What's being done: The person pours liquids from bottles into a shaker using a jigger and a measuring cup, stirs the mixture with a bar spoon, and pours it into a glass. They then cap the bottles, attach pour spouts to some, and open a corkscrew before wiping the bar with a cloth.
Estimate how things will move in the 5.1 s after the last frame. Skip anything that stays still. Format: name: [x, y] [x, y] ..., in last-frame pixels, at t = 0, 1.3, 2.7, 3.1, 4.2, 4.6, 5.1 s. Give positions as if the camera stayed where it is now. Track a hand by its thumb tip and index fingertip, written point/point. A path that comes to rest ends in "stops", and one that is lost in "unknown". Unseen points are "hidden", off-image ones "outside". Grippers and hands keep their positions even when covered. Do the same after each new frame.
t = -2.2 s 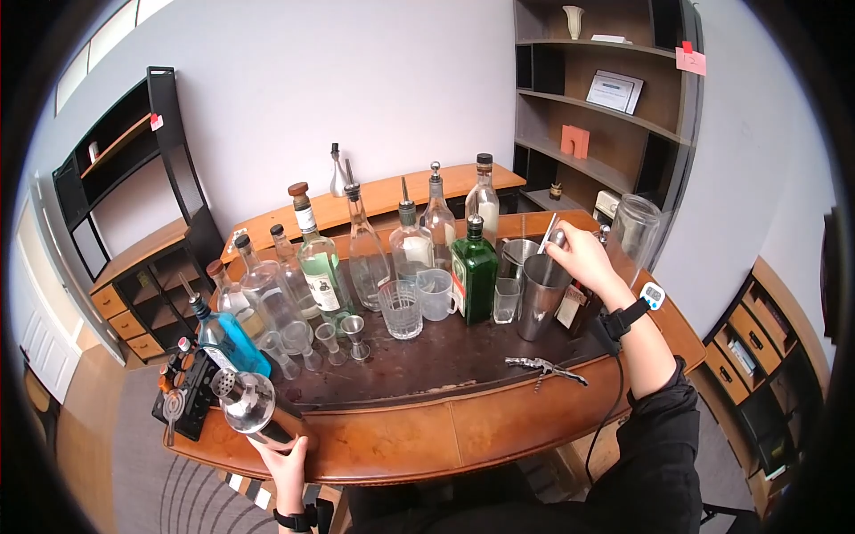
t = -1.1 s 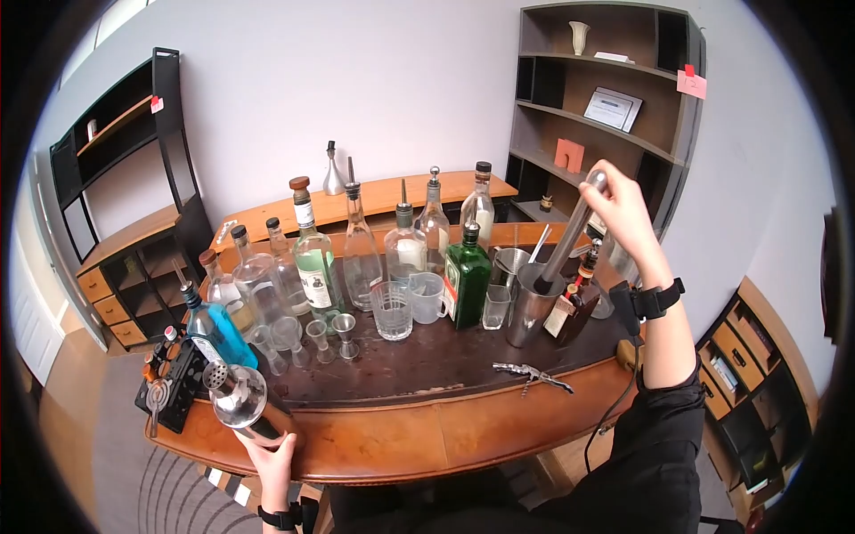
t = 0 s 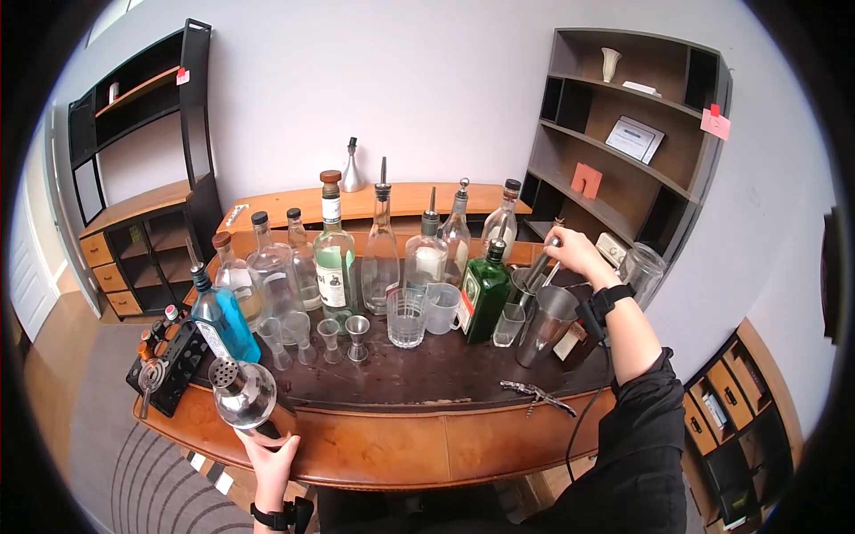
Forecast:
steel cocktail shaker body: [270, 421] [265, 422] [339, 433] [337, 440] [330, 440] [345, 451] [345, 453]
steel shaker strainer lid: [239, 388] [228, 383] [328, 390] [334, 394] [326, 398] [373, 426] [368, 426]
open steel mixing tin: [546, 324] [547, 324] [477, 373] [423, 336] [474, 338] stops
left hand: [295, 437]/[238, 407] [289, 435]/[233, 405] [363, 451]/[307, 406] [364, 463]/[306, 404] [360, 452]/[287, 389] [392, 464]/[327, 412] [387, 462]/[330, 411]
right hand: [547, 248]/[550, 243] [530, 338]/[565, 315] [467, 418]/[487, 343] [433, 388]/[444, 296] [492, 356]/[519, 316] [375, 433]/[368, 381] [357, 437]/[383, 403]

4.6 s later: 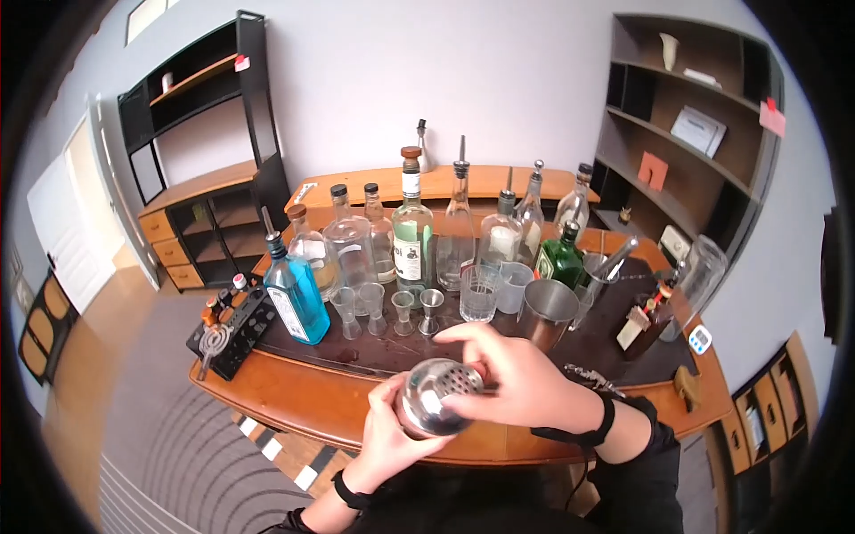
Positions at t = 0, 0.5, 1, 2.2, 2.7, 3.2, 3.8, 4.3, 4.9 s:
steel cocktail shaker body: [412, 418] [411, 420] [429, 423] [444, 426] [438, 414] [442, 421] [445, 421] [437, 416] [452, 428]
steel shaker strainer lid: [445, 392] [440, 393] [457, 381] [483, 365] [470, 362] [471, 362] [476, 358] [471, 370] [484, 373]
left hand: [455, 434]/[399, 378] [449, 432]/[401, 377] [449, 446]/[415, 379] [439, 465]/[426, 382] [458, 452]/[419, 386] [460, 455]/[424, 394] [455, 463]/[429, 392] [450, 448]/[426, 378] [463, 460]/[431, 394]
right hand: [451, 397]/[449, 345] [432, 400]/[461, 368] [454, 387]/[482, 353] [490, 335]/[513, 333] [463, 410]/[466, 326] [461, 410]/[481, 334] [464, 400]/[480, 327] [465, 367]/[458, 347] [474, 362]/[470, 361]

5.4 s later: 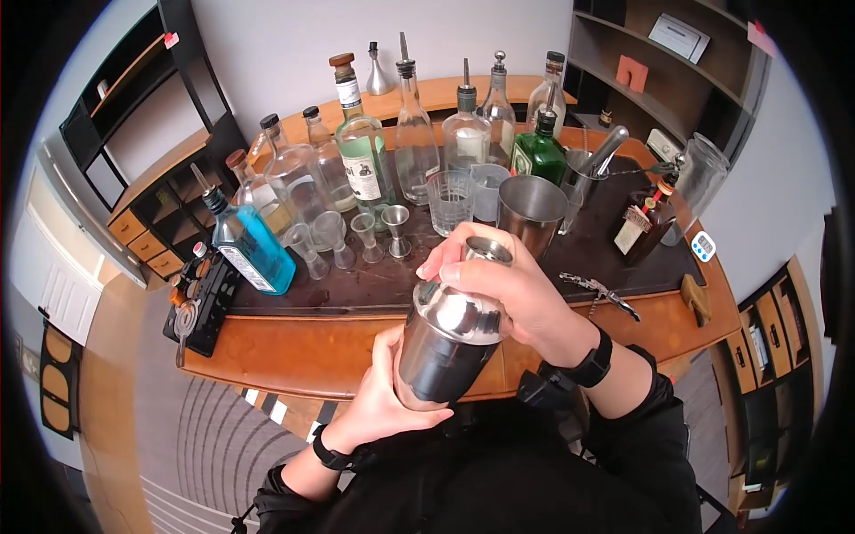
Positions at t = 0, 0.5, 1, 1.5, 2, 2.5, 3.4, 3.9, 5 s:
steel cocktail shaker body: [438, 364] [423, 339] [428, 341] [424, 346] [382, 336] [354, 326] [378, 340] [382, 329] [379, 333]
steel shaker strainer lid: [465, 296] [457, 269] [471, 262] [466, 237] [485, 213] [453, 336] [462, 337] stops
open steel mixing tin: [529, 214] [529, 214] [529, 214] [529, 214] [529, 214] [529, 214] [517, 222] [415, 263] [380, 244]
left hand: [450, 415]/[414, 328] [440, 371]/[373, 313] [446, 394]/[378, 320] [435, 405]/[406, 318] [385, 405]/[356, 314] [395, 373]/[334, 316] [409, 383]/[349, 330] [409, 377]/[342, 324] [414, 382]/[348, 327]
right hand: [446, 270]/[439, 269] [423, 340]/[431, 232] [427, 332]/[432, 234] [433, 285]/[441, 220] [471, 248]/[474, 180] [453, 374]/[439, 303] [501, 251]/[529, 212] [462, 306]/[437, 198] [442, 220]/[376, 212]

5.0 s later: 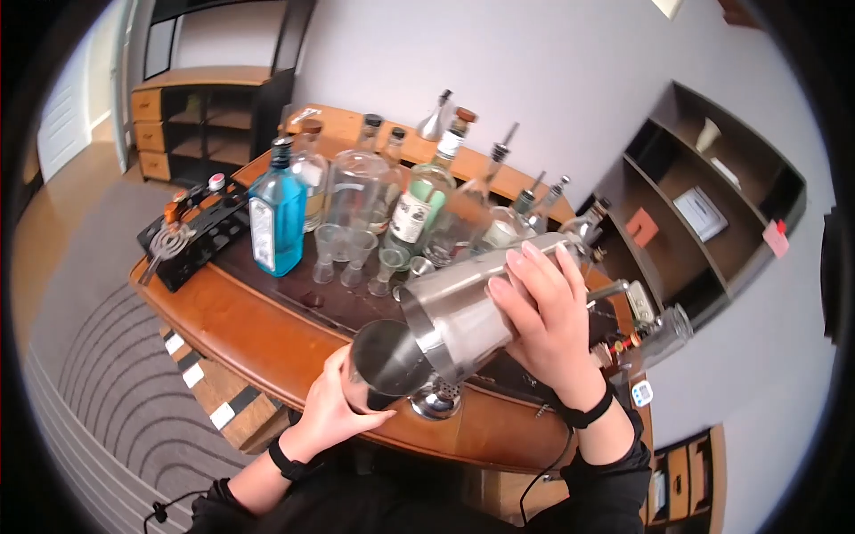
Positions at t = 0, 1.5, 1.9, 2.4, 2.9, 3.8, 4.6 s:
steel cocktail shaker body: [382, 364] [346, 369] [339, 375] [339, 378] [335, 381] [320, 412] [362, 410]
steel shaker strainer lid: [436, 398] [436, 398] [436, 392] [432, 393] [466, 352] [352, 367] [368, 364]
open steel mixing tin: [478, 307] [584, 347] stops
left hand: [394, 418]/[356, 347] [383, 414]/[366, 382] [377, 416]/[361, 383] [379, 417]/[364, 385] [373, 420]/[360, 389] [392, 414]/[384, 375] [383, 414]/[370, 362]
right hand: [507, 306]/[487, 282] [565, 378]/[593, 347] [436, 422]/[451, 357] [433, 421]/[444, 369] [454, 394]/[484, 322] [382, 411]/[401, 341] [388, 413]/[400, 326]

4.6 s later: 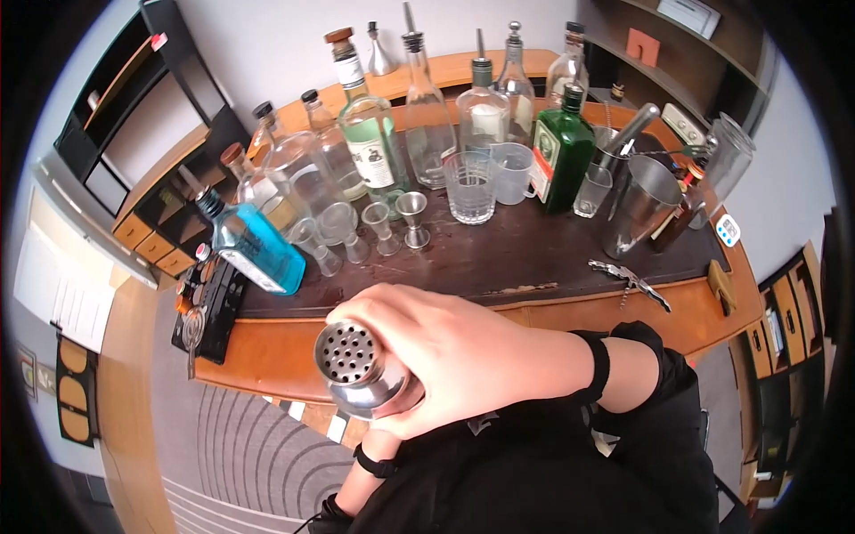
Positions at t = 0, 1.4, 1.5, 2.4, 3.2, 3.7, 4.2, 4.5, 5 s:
steel cocktail shaker body: [390, 405] [392, 392] [388, 397] [396, 400] [360, 307] [331, 312] [386, 291] [484, 261] [539, 250]
steel shaker strainer lid: [358, 364] [374, 343] [372, 346] [377, 352] [272, 233] [246, 238] [321, 224] [467, 190] [566, 144]
left hand: [412, 403]/[382, 346] [363, 402]/[323, 321] [367, 403]/[321, 318] [378, 410]/[333, 321] [363, 320]/[316, 275] [328, 315]/[295, 285] [399, 310]/[361, 261] [506, 297]/[452, 215] [333, 217]/[360, 209]
right hand: [391, 416]/[341, 322] [398, 400]/[358, 299] [407, 404]/[360, 296] [432, 405]/[380, 292] [566, 236]/[548, 206] [564, 230]/[545, 208] [557, 237]/[540, 216] [514, 311]/[514, 198] [541, 269]/[538, 179]

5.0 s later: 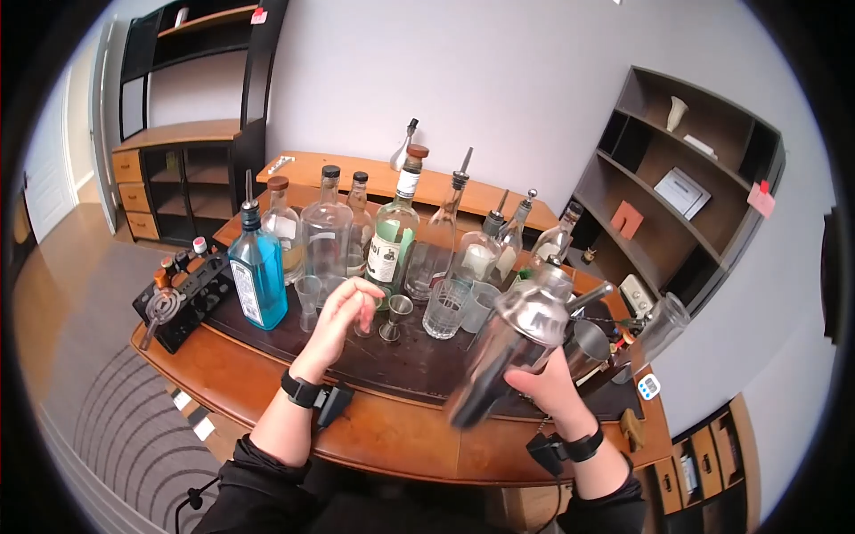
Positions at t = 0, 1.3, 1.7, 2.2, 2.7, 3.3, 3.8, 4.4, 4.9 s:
steel cocktail shaker body: [500, 367] [422, 348] [421, 353] [466, 373] [432, 340] [429, 368] [427, 361] [482, 376] [478, 404]
steel shaker strainer lid: [538, 304] [462, 293] [479, 303] [493, 313] [455, 272] [464, 322] [439, 274] [452, 336] [485, 350]
left hand: [363, 293]/[380, 295] [415, 388]/[424, 327] [415, 388]/[425, 317] [467, 413]/[453, 339] [444, 390]/[408, 308] [430, 404]/[402, 324] [445, 400]/[417, 335] [426, 410]/[406, 339] [354, 397]/[360, 377]
right hand: [500, 378]/[512, 322] [436, 344]/[447, 311] [469, 339]/[484, 296] [468, 363]/[507, 296] [508, 394]/[520, 321] [518, 375]/[516, 335] [520, 370]/[509, 347] [472, 408]/[501, 338] [476, 432]/[485, 358]

